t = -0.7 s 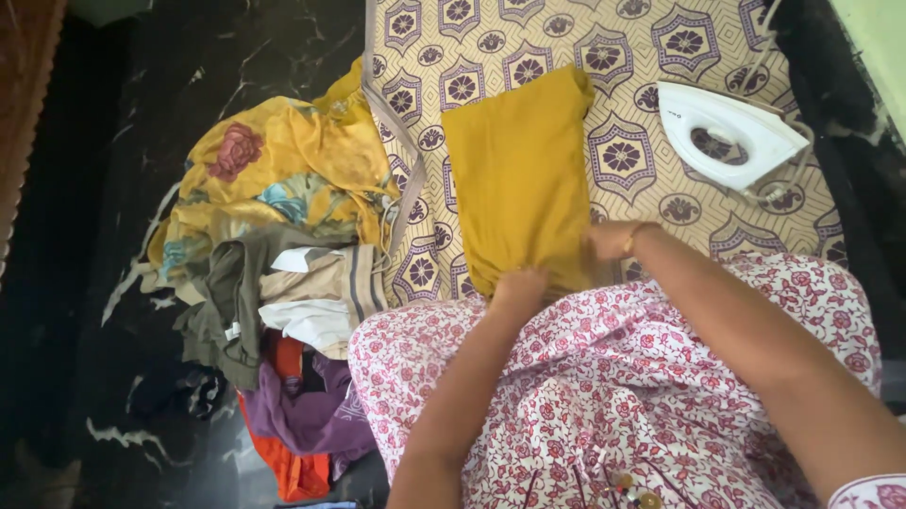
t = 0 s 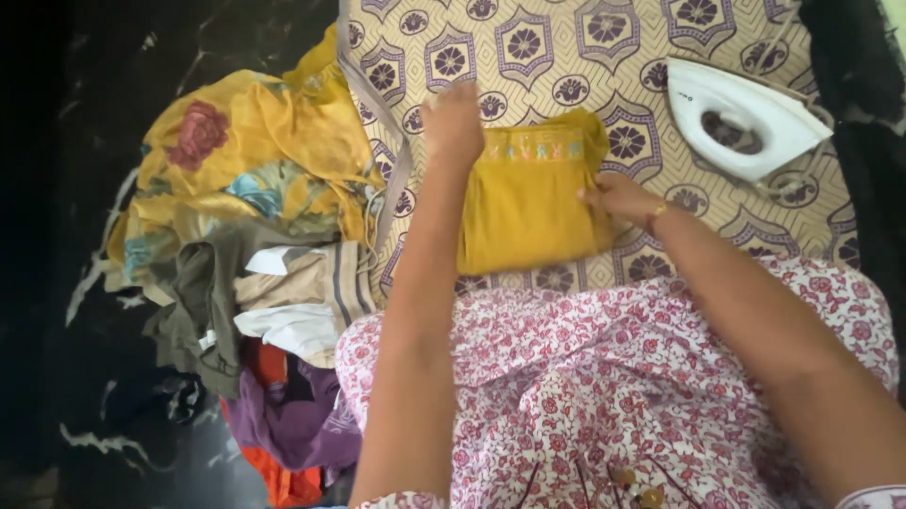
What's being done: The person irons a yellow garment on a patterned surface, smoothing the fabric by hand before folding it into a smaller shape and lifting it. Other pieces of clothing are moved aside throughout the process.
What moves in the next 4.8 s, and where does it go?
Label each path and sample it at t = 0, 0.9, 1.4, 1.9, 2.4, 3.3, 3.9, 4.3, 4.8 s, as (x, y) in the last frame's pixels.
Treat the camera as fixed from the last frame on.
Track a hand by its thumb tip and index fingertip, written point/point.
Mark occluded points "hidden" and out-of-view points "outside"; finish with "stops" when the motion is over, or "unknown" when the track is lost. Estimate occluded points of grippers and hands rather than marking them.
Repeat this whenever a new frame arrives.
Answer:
mustard yellow embroidered garment: (529, 195) (531, 190) (521, 189) (505, 204) (509, 207) (502, 189) (501, 184) (510, 192) (501, 196)
white clothes iron: (743, 120) (743, 120) (743, 120) (753, 135) (619, 167) (598, 160) (594, 135) (632, 171) (605, 173)
left hand: (473, 140)/(471, 108) (503, 217)/(444, 219) (523, 216)/(507, 181) (573, 217)/(542, 176) (561, 235)/(531, 194) (573, 252)/(519, 192) (571, 250)/(519, 191) (542, 262)/(520, 211) (450, 245)/(439, 228)
right hand: (578, 201)/(577, 195) (580, 178)/(600, 164) (598, 185)/(629, 164) (702, 164)/(717, 162) (620, 156)/(650, 147) (596, 141)/(623, 137) (591, 112)/(620, 107) (632, 150)/(657, 143) (617, 181)/(636, 166)

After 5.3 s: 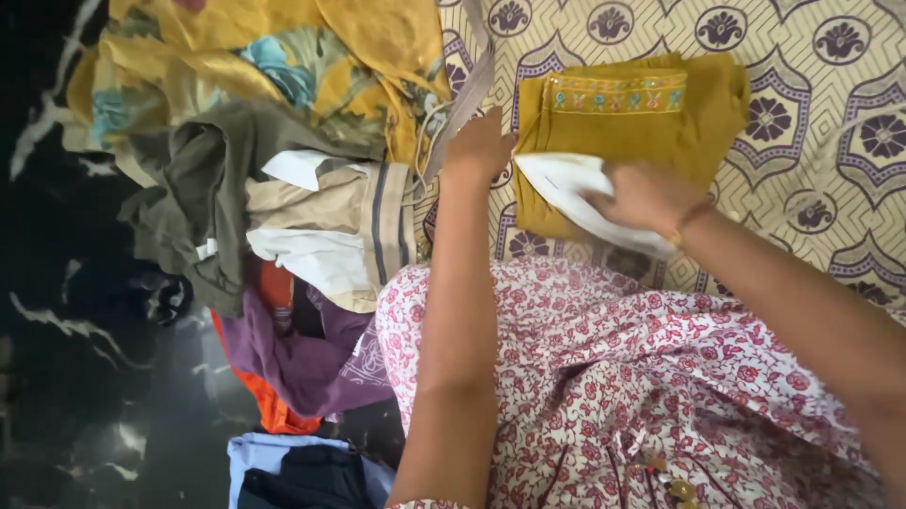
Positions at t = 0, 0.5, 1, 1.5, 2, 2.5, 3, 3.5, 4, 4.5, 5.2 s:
mustard yellow embroidered garment: (623, 141) (623, 141) (623, 141) (636, 143) (639, 137) (655, 127) outside outside outside (795, 337) outside
white clothes iron: (595, 201) (608, 219) (591, 168) (745, 169) outside outside stops
left hand: (516, 139)/(496, 115) (499, 131)/(497, 125) (507, 132)/(500, 129) (570, 156)/(514, 131) (569, 163)/(537, 150) (572, 168)/(556, 162) (712, 78)/(733, 12) outside outside (646, 303)/(660, 245) outside
right hand: (582, 196)/(606, 181) (595, 212)/(625, 203) (574, 159)/(608, 150) (717, 154)/(757, 148) (823, 125)/(850, 118) (651, 157)/(686, 154) outside outside unknown

